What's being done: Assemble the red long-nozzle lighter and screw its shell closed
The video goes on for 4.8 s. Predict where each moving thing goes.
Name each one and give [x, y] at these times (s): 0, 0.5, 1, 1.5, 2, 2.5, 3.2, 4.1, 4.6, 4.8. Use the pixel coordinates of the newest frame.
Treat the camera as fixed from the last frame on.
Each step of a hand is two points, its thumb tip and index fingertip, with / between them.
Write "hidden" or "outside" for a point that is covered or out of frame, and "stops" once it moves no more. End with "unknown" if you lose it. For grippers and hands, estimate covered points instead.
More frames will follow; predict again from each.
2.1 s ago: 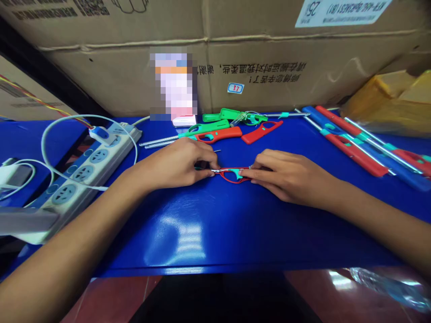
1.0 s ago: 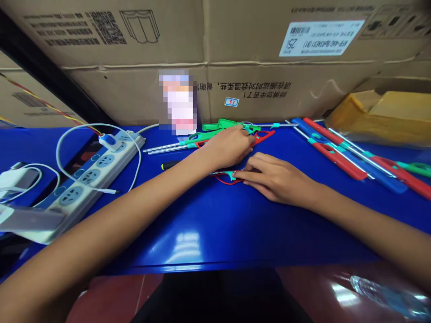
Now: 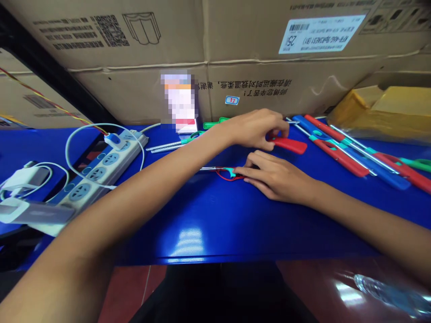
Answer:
red lighter shell half: [286, 144] [221, 150] [222, 162] [223, 162] [223, 164] [220, 161] [219, 168] [216, 176] [216, 173] [215, 172]
left hand: [267, 143]/[280, 143] [222, 164]/[222, 160] [227, 170]/[223, 170] [227, 170]/[227, 171] [228, 170]/[224, 174] [220, 171]/[220, 172] [217, 169]/[220, 171] [213, 171]/[222, 177] unknown
right hand: [246, 178]/[233, 171] [247, 177]/[233, 172] [248, 177]/[233, 174] [247, 178]/[235, 175] [247, 179]/[241, 179] [247, 179]/[234, 175] [250, 176]/[231, 176] stops

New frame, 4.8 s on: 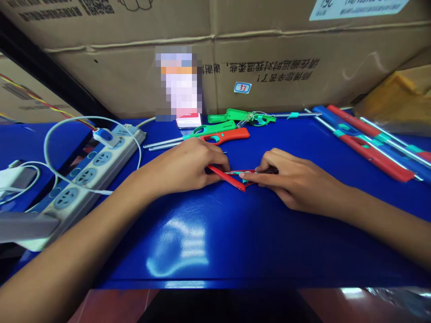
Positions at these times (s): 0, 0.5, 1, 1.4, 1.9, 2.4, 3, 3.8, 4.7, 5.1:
red long-nozzle lighter: [241, 176] [244, 174] [245, 170] [249, 170] [248, 169] [247, 169] [247, 171] [248, 173] stops
red lighter shell half: [226, 178] [229, 184] [228, 177] [235, 180] [237, 179] [237, 180] [237, 179] [238, 183] [239, 187] [228, 181]
left hand: [221, 175]/[228, 178] [221, 175]/[223, 180] [224, 168]/[227, 173] [229, 168]/[233, 168] [234, 165]/[231, 166] [234, 165]/[231, 168] [230, 169]/[239, 170] [232, 170]/[242, 171] [233, 174]/[240, 175] [227, 175]/[241, 176]
right hand: [268, 178]/[240, 180] [260, 178]/[244, 165] [259, 165]/[245, 162] [261, 166]/[246, 165] [260, 167]/[246, 167] [259, 167]/[246, 167] [261, 170]/[242, 165] [262, 172]/[240, 169] [263, 173]/[243, 172] [263, 174]/[245, 174]

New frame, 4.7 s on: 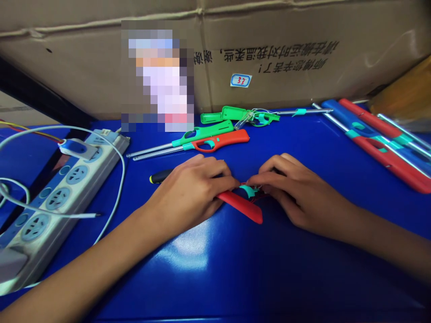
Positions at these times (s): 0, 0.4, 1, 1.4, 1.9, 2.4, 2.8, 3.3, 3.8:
red lighter shell half: [239, 205] [226, 199] [228, 198] [226, 200] [227, 194] [229, 209] [231, 201] [229, 206] [228, 169]
left hand: [232, 190]/[240, 190] [224, 192]/[241, 193] [219, 190]/[229, 193] [220, 191]/[231, 194] [222, 191]/[238, 192] [214, 193]/[235, 192] [214, 186]/[226, 194] [216, 192]/[226, 195] [219, 184]/[227, 172]

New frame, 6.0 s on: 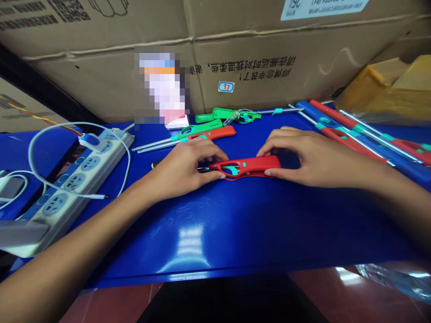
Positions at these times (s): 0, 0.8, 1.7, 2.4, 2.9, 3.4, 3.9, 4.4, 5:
red long-nozzle lighter: [239, 173] [236, 173] [237, 173] [236, 166] [236, 167] [235, 167] [235, 161] [237, 158] [238, 158]
red lighter shell half: [249, 165] [247, 169] [247, 168] [244, 161] [243, 164] [241, 164] [243, 158] [245, 155] [246, 154]
left hand: [227, 176]/[229, 165] [223, 178]/[227, 168] [224, 179]/[223, 173] [228, 168]/[229, 163] [229, 172]/[229, 168] [228, 171]/[229, 165] [225, 168]/[218, 163] [221, 168]/[217, 160] [218, 162]/[214, 165]
right hand: [265, 170]/[260, 162] [264, 176]/[257, 169] [262, 173]/[255, 167] [263, 163]/[258, 158] [252, 170]/[248, 168] [252, 167]/[254, 168] [257, 160]/[258, 161] [260, 156]/[261, 158] [259, 156]/[260, 158]

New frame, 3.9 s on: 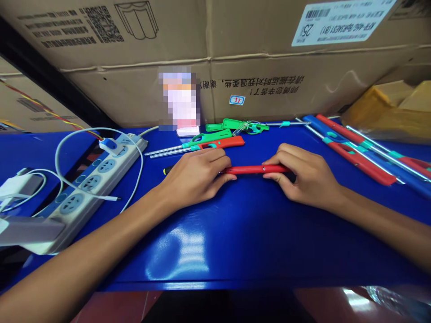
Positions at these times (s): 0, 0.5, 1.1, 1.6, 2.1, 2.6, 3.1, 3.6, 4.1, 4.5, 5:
red lighter shell half: [253, 168] [255, 165] [256, 163] [254, 165] [252, 168] [255, 169] [258, 172] [263, 174] [257, 169] [258, 162] [257, 163]
left hand: [235, 176]/[228, 172] [231, 176]/[227, 168] [228, 170]/[223, 173] [233, 175]/[229, 170] [236, 176]/[230, 174] [233, 174]/[228, 175] [232, 173]/[232, 175] [248, 187]/[249, 164] [231, 174]/[231, 171] [230, 169]/[223, 166] [229, 172]/[225, 166]
right hand: [267, 170]/[268, 171] [269, 167]/[270, 168] [268, 166]/[269, 168] [266, 169]/[266, 170] [266, 171]/[266, 172] [266, 172]/[267, 174] [262, 173]/[262, 174] [261, 167]/[254, 169] [263, 179]/[250, 171] [267, 169]/[257, 165] [266, 169]/[259, 166]

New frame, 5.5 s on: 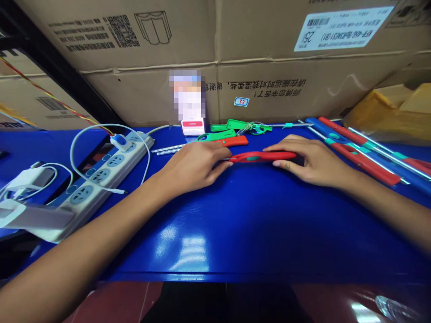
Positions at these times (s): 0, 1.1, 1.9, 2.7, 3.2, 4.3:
red long-nozzle lighter: [252, 158] [244, 170] [243, 168] [243, 168] [246, 171] [247, 169]
red lighter shell half: [263, 155] [247, 170] [246, 167] [246, 167] [248, 170] [253, 168]
left hand: [230, 162]/[228, 163] [232, 172]/[231, 174] [232, 169]/[230, 174] [234, 172]/[232, 175] [235, 174]/[233, 179] [237, 173]/[235, 172]
right hand: [273, 163]/[263, 155] [241, 171]/[240, 171] [239, 172]/[239, 166] [240, 171]/[241, 170] [247, 169]/[247, 176] [243, 173]/[243, 172]

